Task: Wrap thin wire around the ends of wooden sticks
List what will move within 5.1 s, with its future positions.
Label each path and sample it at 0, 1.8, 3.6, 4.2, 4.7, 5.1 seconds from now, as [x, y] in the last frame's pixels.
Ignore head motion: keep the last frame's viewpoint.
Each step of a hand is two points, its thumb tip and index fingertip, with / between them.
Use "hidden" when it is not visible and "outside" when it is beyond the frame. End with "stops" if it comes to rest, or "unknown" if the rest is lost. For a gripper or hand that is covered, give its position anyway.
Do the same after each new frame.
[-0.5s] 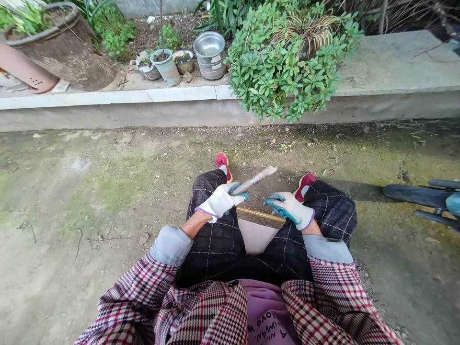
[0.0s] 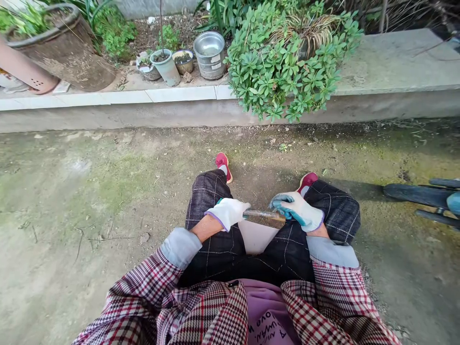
short wooden stick: [259, 214] [250, 187] [262, 208] [256, 200] [254, 183] [245, 183]
thin metal wire: [264, 214] [256, 188] [267, 207] [262, 200] [260, 185] [257, 188]
left hand: [244, 216]/[245, 213] [249, 199]/[246, 198] [250, 218]/[247, 215] [247, 210]/[245, 208] [254, 197]/[252, 202] [249, 189]/[243, 190]
right hand: [273, 204]/[272, 207] [267, 215]/[266, 216] [272, 204]/[273, 205] [272, 211]/[269, 211] [271, 199]/[271, 202] [267, 207]/[267, 209]

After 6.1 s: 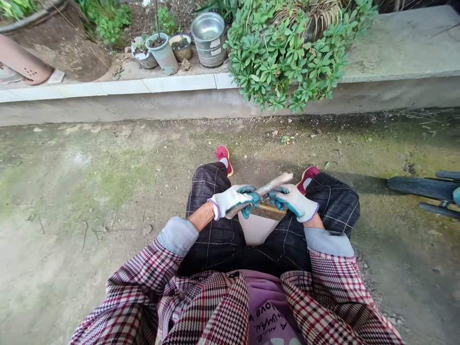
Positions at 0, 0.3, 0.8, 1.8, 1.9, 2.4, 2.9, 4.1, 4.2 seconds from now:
short wooden stick: [262, 192] [246, 179] [265, 208] [259, 183] [257, 179] [254, 186] [266, 205] [262, 197] [262, 196]
thin metal wire: [267, 189] [256, 187] [270, 208] [272, 206] [262, 177] [260, 187] [270, 204] [266, 211] [268, 195]
left hand: [262, 201]/[256, 201] [250, 188]/[241, 183] [256, 216]/[255, 211] unknown
right hand: [269, 195]/[271, 198] [265, 202]/[265, 205] [271, 199]/[272, 200] [272, 198]/[273, 200] [272, 190]/[273, 194] [270, 206]/[267, 209] [270, 197]/[271, 198] [270, 194]/[270, 198] [267, 197]/[268, 199]

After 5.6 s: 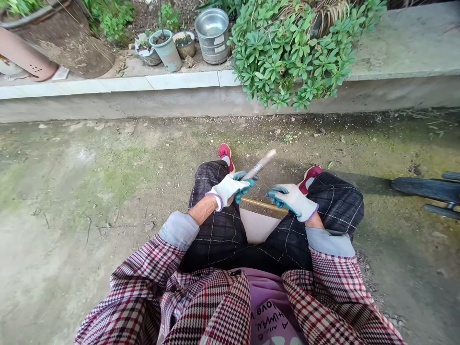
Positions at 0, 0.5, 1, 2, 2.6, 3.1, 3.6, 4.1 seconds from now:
short wooden stick: [252, 173] [246, 169] [269, 207] hidden [259, 195] [266, 189] [246, 170] [266, 213]
thin metal wire: [259, 172] [259, 184] [274, 206] [270, 208] [264, 195] [270, 187] [257, 180] [270, 211]
right hand: [269, 194]/[269, 198] [275, 202]/[269, 207] [274, 194]/[275, 197] [271, 196]/[274, 200] [271, 199]/[268, 201] [274, 192]/[273, 194] [267, 201]/[267, 205] [274, 194]/[274, 198]

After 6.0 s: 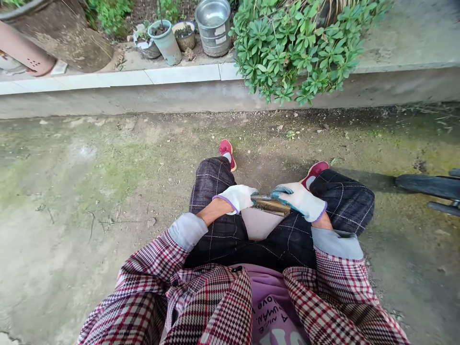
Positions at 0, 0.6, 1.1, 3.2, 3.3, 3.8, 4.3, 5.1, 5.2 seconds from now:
short wooden stick: [262, 198] [251, 167] [266, 208] [272, 191] [266, 182] [265, 200] [266, 187] [269, 205] [270, 207]
thin metal wire: [266, 198] [262, 178] [270, 203] [277, 190] [272, 180] [270, 199] [272, 185] [271, 205] [274, 207]
left hand: [253, 204]/[258, 200] [254, 179]/[256, 174] [254, 212]/[257, 209] [267, 201]/[267, 197] [266, 195]/[267, 192] [256, 204]/[258, 202] [261, 200]/[263, 197] unknown
right hand: [275, 195]/[273, 198] [271, 195]/[268, 197] [279, 193]/[275, 195] [276, 193]/[276, 196] [274, 192]/[272, 194] [276, 194]/[276, 197] [274, 189]/[275, 194] [280, 189]/[279, 192] [281, 187]/[281, 192]

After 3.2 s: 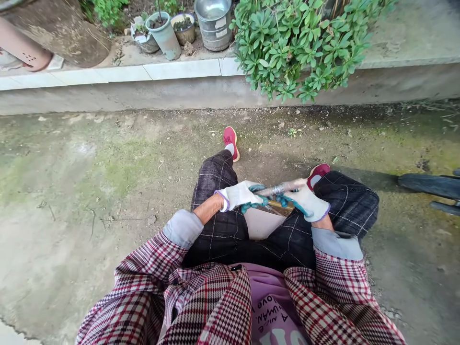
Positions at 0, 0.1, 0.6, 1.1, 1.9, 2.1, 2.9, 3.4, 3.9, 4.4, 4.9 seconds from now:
short wooden stick: [273, 191] [267, 182] [266, 199] [267, 187] [270, 205] [270, 208] [278, 154] [268, 143] [276, 171] [260, 155] [273, 170]
thin metal wire: [278, 190] [273, 179] [271, 198] [273, 185] [272, 205] [275, 207] [282, 153] [272, 143] [280, 170] [267, 157] [277, 169]
left hand: [268, 202]/[268, 197] [266, 195]/[268, 192] [256, 204]/[258, 201] [262, 201]/[263, 197] unknown
right hand: [277, 193]/[276, 196] [275, 192]/[273, 194] [277, 194]/[277, 197] [275, 189]/[276, 194] [281, 189]/[280, 192] [282, 187]/[282, 191] [286, 142]/[288, 146] [277, 164]/[277, 168] [284, 163]/[285, 166] [276, 173]/[277, 179] [283, 163]/[282, 166]

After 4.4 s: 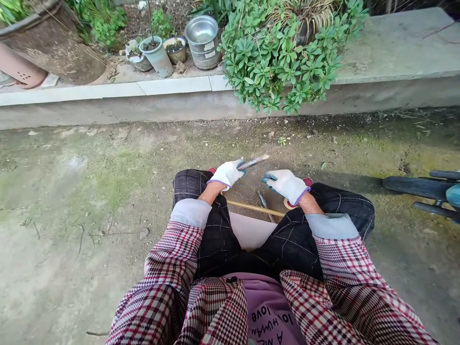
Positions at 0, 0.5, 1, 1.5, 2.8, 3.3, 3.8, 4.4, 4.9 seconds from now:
short wooden stick: [250, 164] [261, 178] [252, 161] [264, 184] [223, 142] [231, 146] [241, 147] [243, 150] [241, 151]
thin metal wire: [256, 165] [265, 177] [257, 161] [266, 184] [247, 149] [252, 165] [253, 164] [249, 157] [246, 154]
left hand: [243, 173]/[244, 165] [255, 190]/[260, 184] [248, 171]/[250, 163] [253, 190]/[257, 185] [237, 150]/[240, 146] [249, 153]/[246, 153] [255, 159]/[255, 157] [256, 170]/[261, 163] [251, 172]/[257, 163]
right hand: [265, 181]/[266, 186] [270, 171]/[270, 173] [263, 178]/[263, 182] [266, 173]/[269, 177] [270, 165]/[269, 166] [263, 171]/[262, 172] [264, 169]/[264, 170] stops

